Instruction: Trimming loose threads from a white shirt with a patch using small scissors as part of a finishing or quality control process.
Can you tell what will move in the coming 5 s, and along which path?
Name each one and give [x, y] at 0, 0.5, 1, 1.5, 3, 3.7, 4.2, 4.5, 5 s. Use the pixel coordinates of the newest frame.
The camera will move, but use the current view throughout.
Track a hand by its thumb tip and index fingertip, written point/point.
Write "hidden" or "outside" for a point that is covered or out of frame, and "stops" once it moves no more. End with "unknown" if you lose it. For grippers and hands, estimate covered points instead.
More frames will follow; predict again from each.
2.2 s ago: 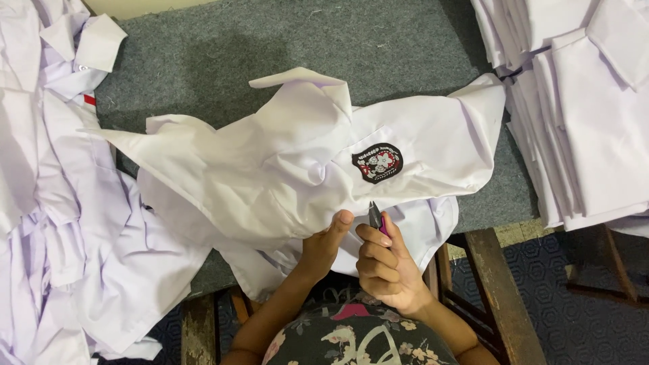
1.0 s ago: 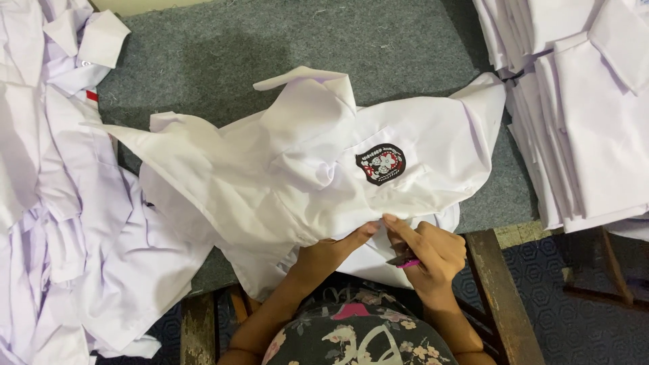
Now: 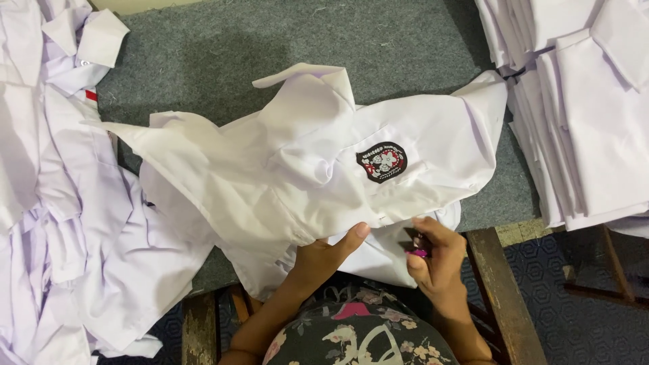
white shirt with emblem patch: [315, 176] [317, 177] [317, 177] [318, 178] [314, 174] [312, 174] [312, 173] [310, 173] [304, 170]
pink and black thread snips: [418, 246] [410, 238] [406, 237] [404, 237] [368, 263] [367, 272] [367, 262] [371, 237] [399, 232]
left hand: [364, 228]/[352, 238] [360, 230]/[348, 235] [356, 233]/[342, 233] [354, 235]/[339, 231] [332, 224]/[327, 196] [326, 220]/[317, 189] [321, 221]/[313, 191] [326, 223]/[325, 197] [288, 208]/[278, 183]
right hand: [410, 261]/[412, 224] [393, 238]/[406, 217] [395, 238]/[403, 220] [391, 237]/[400, 218] [349, 263]/[346, 227] [350, 270]/[339, 258] [348, 264]/[344, 250] [347, 232]/[355, 235] [375, 222]/[372, 231]

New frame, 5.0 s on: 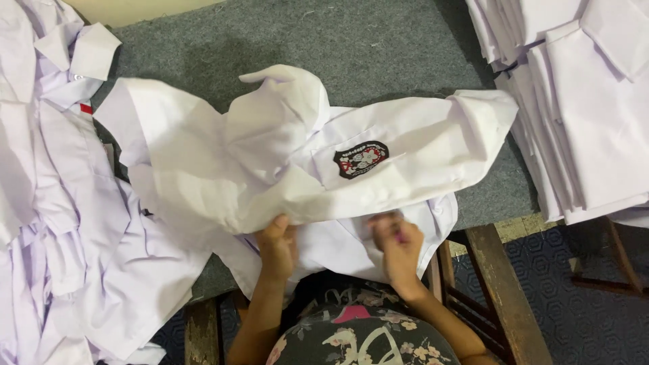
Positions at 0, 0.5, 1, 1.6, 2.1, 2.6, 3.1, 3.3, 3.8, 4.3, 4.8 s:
white shirt with emblem patch: [299, 174] [301, 179] [309, 180] [309, 181] [306, 181] [307, 184] stops
pink and black thread snips: [396, 233] [425, 226] [429, 237] [421, 241] [428, 256] [435, 242] [404, 256] [405, 255] [403, 254] [403, 251] [400, 248]
left hand: [284, 213]/[274, 189] [287, 226]/[270, 197] [353, 226]/[349, 197] [364, 214]/[355, 184] [358, 218]/[343, 191] [366, 228]/[360, 216] [378, 223]/[368, 209] [379, 224]/[373, 214] [378, 227]/[369, 214] [378, 229]/[368, 213] [379, 230]/[370, 225]
right hand: [371, 224]/[369, 234] [382, 207]/[406, 228] [382, 215]/[416, 238] [376, 223]/[404, 241] [385, 238]/[415, 254] [431, 245]/[399, 244] [392, 246]/[407, 294] [392, 244]/[408, 294] [392, 244]/[408, 294] [390, 241]/[408, 290] [386, 241]/[392, 283]

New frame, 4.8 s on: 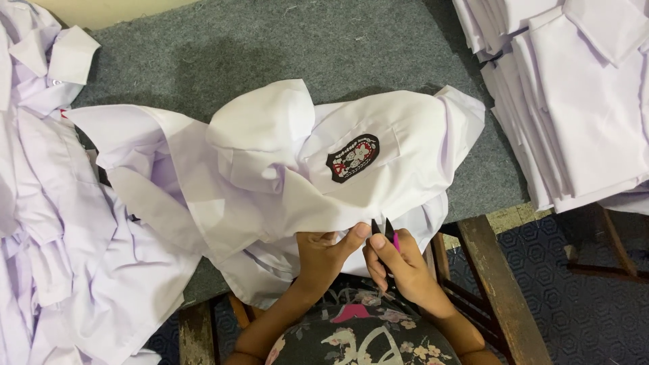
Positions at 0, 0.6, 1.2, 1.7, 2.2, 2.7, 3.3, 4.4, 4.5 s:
pink and black thread snips: [386, 242] [387, 244] [385, 242] [387, 235] [379, 232] [384, 237] stops
left hand: [365, 226]/[357, 221] [366, 228]/[358, 223] [365, 229]/[354, 212] [363, 221]/[359, 207] [343, 216]/[348, 201] [350, 222]/[346, 212] [350, 225]/[341, 207] [365, 221]/[341, 200] [365, 222]/[339, 201]
right hand: [371, 236]/[380, 278] [370, 238]/[379, 278] [382, 242]/[379, 275] [394, 211]/[394, 264] [385, 216]/[390, 260] [393, 222]/[390, 263] [394, 220]/[389, 263] [392, 221]/[395, 262] [392, 221]/[395, 262]

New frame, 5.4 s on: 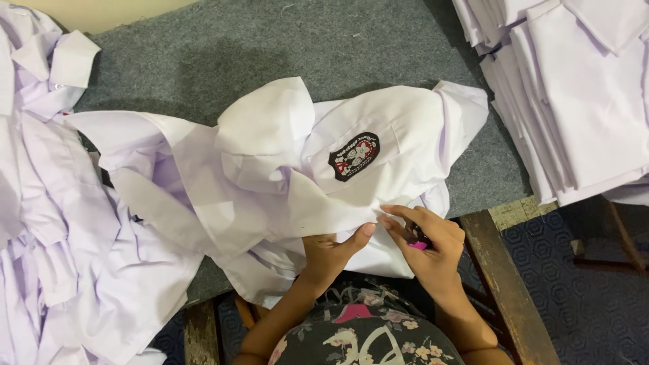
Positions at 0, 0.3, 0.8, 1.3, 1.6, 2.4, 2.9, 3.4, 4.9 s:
pink and black thread snips: [416, 238] [403, 238] [398, 242] [404, 246] [405, 232] [399, 231] [399, 230] [423, 232] [446, 190]
left hand: [379, 231]/[352, 200] [369, 227]/[353, 196] [374, 225]/[351, 197] [358, 225]/[345, 192] [355, 225]/[344, 194] [353, 231]/[363, 226] [351, 233]/[360, 225] [349, 221]/[364, 212] [283, 194]/[293, 172]
right hand: [379, 218]/[384, 211] [383, 216]/[380, 213] [376, 225]/[383, 221] [381, 266]/[392, 223] [392, 235]/[403, 214] [388, 232]/[395, 214] [388, 230]/[395, 217] [389, 224]/[398, 200] [412, 182]/[431, 198]

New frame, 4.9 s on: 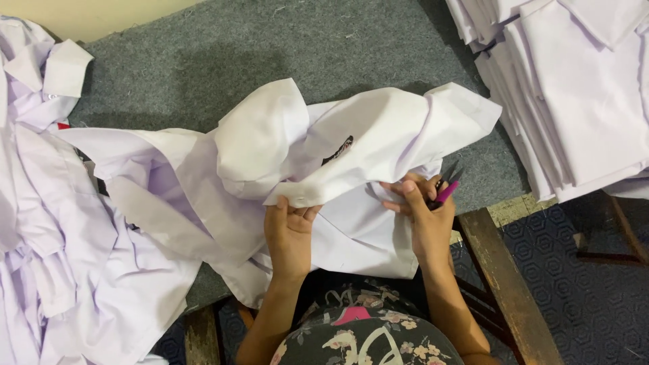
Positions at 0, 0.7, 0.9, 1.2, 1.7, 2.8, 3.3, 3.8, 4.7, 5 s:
white shirt with emblem patch: [296, 180] [303, 184] [307, 186] [312, 186] [279, 169] [278, 185] [271, 186] stops
pink and black thread snips: [443, 191] [506, 226] [516, 224] [531, 226] [499, 163] [473, 189] [389, 237] [365, 243] stops
left hand: [279, 199]/[288, 177] [323, 215]/[311, 181] [376, 231]/[381, 209] [358, 208]/[377, 193] [228, 225]/[215, 184] [322, 209]/[310, 187] [335, 223]/[312, 192] [343, 226]/[327, 205] [344, 232]/[337, 218] [336, 240]/[325, 213]
right hand: [409, 183]/[428, 198] [462, 191]/[487, 226] [468, 196]/[496, 225] [482, 198]/[509, 229] [446, 156]/[477, 172] [429, 180]/[457, 197] [380, 238]/[384, 270] [351, 242]/[373, 279] [351, 242]/[369, 282] [354, 242]/[374, 274]

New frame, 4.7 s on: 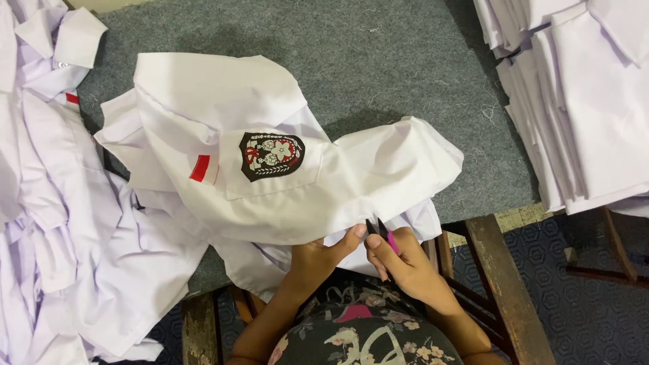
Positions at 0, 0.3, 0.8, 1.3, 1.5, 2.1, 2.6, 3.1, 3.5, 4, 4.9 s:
pink and black thread snips: [383, 238] [384, 241] [382, 244] [384, 247] [383, 247] [375, 249] [377, 247] [385, 247] [383, 239] [381, 241] [406, 262]
left hand: [362, 227]/[355, 212] [351, 234]/[341, 207] [353, 216]/[330, 184] [357, 219]/[331, 185] [355, 218]/[329, 184] [353, 218]/[331, 192] [355, 224]/[334, 190] [356, 228]/[331, 190] [355, 223]/[323, 191] [357, 226]/[319, 194] [350, 231]/[336, 201]
right hand: [368, 237]/[382, 280] [369, 238]/[386, 272] [367, 237]/[389, 259] [371, 237]/[385, 260] [371, 237]/[386, 256] [391, 241]/[369, 277] [390, 235]/[367, 269] [412, 229]/[376, 270] [390, 223]/[391, 264] [387, 226]/[390, 266] [419, 278]/[393, 273]

